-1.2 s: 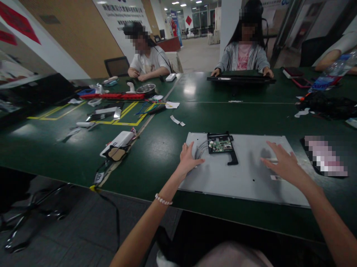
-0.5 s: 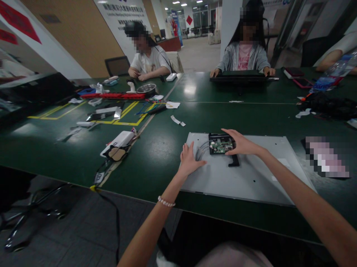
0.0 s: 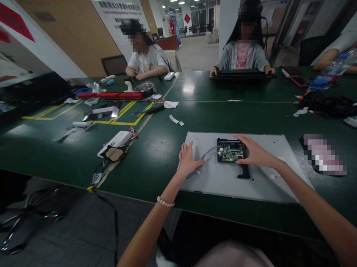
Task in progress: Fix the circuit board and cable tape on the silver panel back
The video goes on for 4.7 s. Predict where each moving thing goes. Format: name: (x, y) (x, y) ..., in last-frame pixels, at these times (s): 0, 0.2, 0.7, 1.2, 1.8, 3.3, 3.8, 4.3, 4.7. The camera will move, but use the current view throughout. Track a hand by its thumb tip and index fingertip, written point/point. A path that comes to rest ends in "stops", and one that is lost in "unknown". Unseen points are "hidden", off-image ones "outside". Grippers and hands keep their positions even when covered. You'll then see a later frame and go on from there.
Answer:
green circuit board in black bracket: (231, 152) (233, 155) (236, 158) stops
long white tape strip: (173, 119) (173, 119) (173, 119) (173, 119) (172, 118) (195, 141) stops
short white tape piece: (181, 123) (181, 123) (181, 123) (181, 123) hidden (201, 150) (200, 150) (197, 149) (201, 150)
left hand: (204, 161)/(191, 142) (204, 161)/(192, 142) (203, 160)/(192, 143) (184, 128)/(179, 118) (180, 123)/(180, 125) (198, 153)/(199, 147) (195, 152)/(198, 151) (191, 151)/(195, 152) (191, 151)/(195, 152)
right hand: (237, 161)/(234, 135) (240, 165)/(237, 138) (245, 165)/(244, 142) (250, 152)/(249, 141) (247, 153)/(247, 140) (249, 154)/(247, 142) (226, 158)/(220, 153) (201, 152)/(199, 153) (204, 151)/(201, 152)

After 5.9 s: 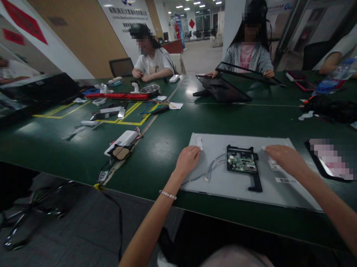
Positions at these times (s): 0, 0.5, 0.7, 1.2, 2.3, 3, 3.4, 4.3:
long white tape strip: (200, 143) (200, 144) (200, 144) (200, 144) (200, 145) (206, 148) (216, 163) (214, 165)
short white tape piece: (264, 148) (259, 144) (249, 145) (246, 146) stops
left hand: (199, 153)/(202, 152) (214, 160)/(219, 155) (238, 179)/(243, 167) (238, 169)/(244, 165) (199, 142)/(201, 134) (199, 140)/(202, 139) (206, 153)/(209, 154) (215, 174)/(218, 167)
right hand: (274, 154)/(265, 152) (262, 146)/(258, 143) (254, 146)/(249, 145) (248, 149)/(244, 149) (253, 149)/(246, 147) (255, 152)/(247, 145) (237, 174)/(226, 162) (224, 188)/(215, 176)

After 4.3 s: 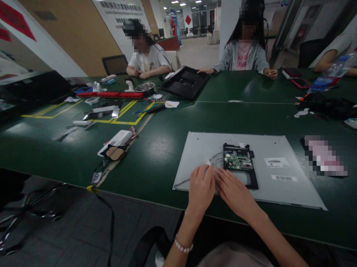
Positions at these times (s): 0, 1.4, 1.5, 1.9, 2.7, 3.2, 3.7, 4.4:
silver display panel: (243, 165) (243, 165) (243, 165) (243, 165) (243, 165) (243, 163) (240, 164) (224, 162)
long white tape strip: (210, 165) (212, 168) (213, 169) (213, 171) (212, 169) (156, 141) stops
left hand: (211, 174)/(214, 167) (212, 171)/(211, 162) (211, 171)/(211, 162) (213, 172)/(211, 161) (214, 173)/(213, 165) (210, 171)/(205, 159) (202, 171)/(197, 159) (201, 171)/(194, 159)
right hand: (220, 188)/(211, 176) (222, 189)/(214, 179) (222, 190)/(214, 180) (223, 192)/(215, 181) (225, 194)/(215, 184) (309, 185)/(304, 170) (308, 181)/(302, 167) (272, 200)/(268, 175)

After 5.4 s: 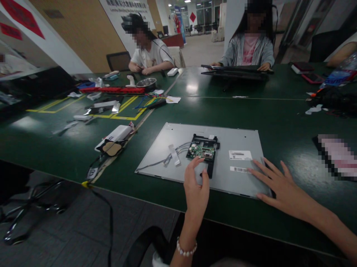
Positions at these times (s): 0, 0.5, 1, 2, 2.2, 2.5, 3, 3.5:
green circuit board in black bracket: (202, 149) (202, 149) (202, 149) (178, 130) (174, 125) stops
silver display panel: (205, 156) (202, 154) (191, 150) (185, 148) stops
long white tape strip: (174, 155) (174, 155) (174, 155) (174, 155) (174, 155) (174, 155) (173, 127) (172, 110)
left hand: (204, 170)/(202, 159) (207, 171)/(210, 164) (206, 172)/(208, 163) (188, 144)/(184, 135) (184, 136)/(180, 129) (183, 136)/(179, 128) (153, 137)/(154, 140) (173, 115)/(172, 118)
right hand: (258, 195)/(249, 170) (249, 191)/(241, 168) (232, 184)/(228, 163) (222, 180)/(220, 159) (222, 179)/(220, 159) unknown

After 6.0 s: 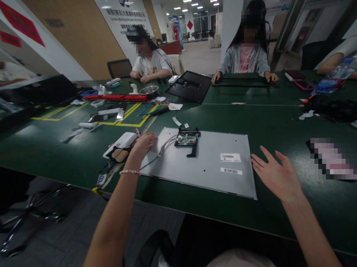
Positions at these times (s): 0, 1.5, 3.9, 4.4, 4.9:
silver display panel: (201, 158) (222, 166) (245, 169) (249, 165) (249, 165)
left hand: (155, 136)/(156, 135) (171, 145)/(171, 141) (187, 161)/(186, 151) (195, 160)/(192, 150) (195, 160)/(192, 150)
right hand: (274, 155)/(261, 145) (284, 166)/(281, 159) unknown

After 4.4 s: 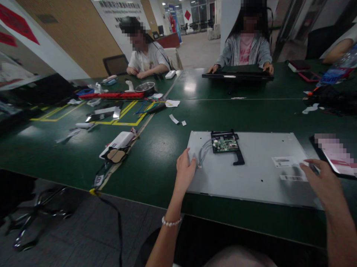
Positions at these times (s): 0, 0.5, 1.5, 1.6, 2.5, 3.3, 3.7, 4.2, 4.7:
green circuit board in black bracket: (225, 143) (225, 143) (235, 149) (238, 152) (242, 156) (242, 159) stops
left hand: (194, 159)/(191, 149) (194, 160)/(190, 149) (194, 160)/(190, 150) (194, 160)/(190, 150) (228, 168)/(229, 147) (228, 170)/(232, 154) (229, 172)/(233, 155) (224, 163)/(227, 149) (176, 123)/(177, 122)
right hand: (301, 165)/(305, 162) (294, 165)/(304, 157) (250, 175)/(248, 172) (252, 180)/(250, 175) (273, 186)/(277, 168) (267, 190)/(272, 170) (261, 180)/(263, 158) (250, 171)/(249, 148) (249, 170)/(248, 147)

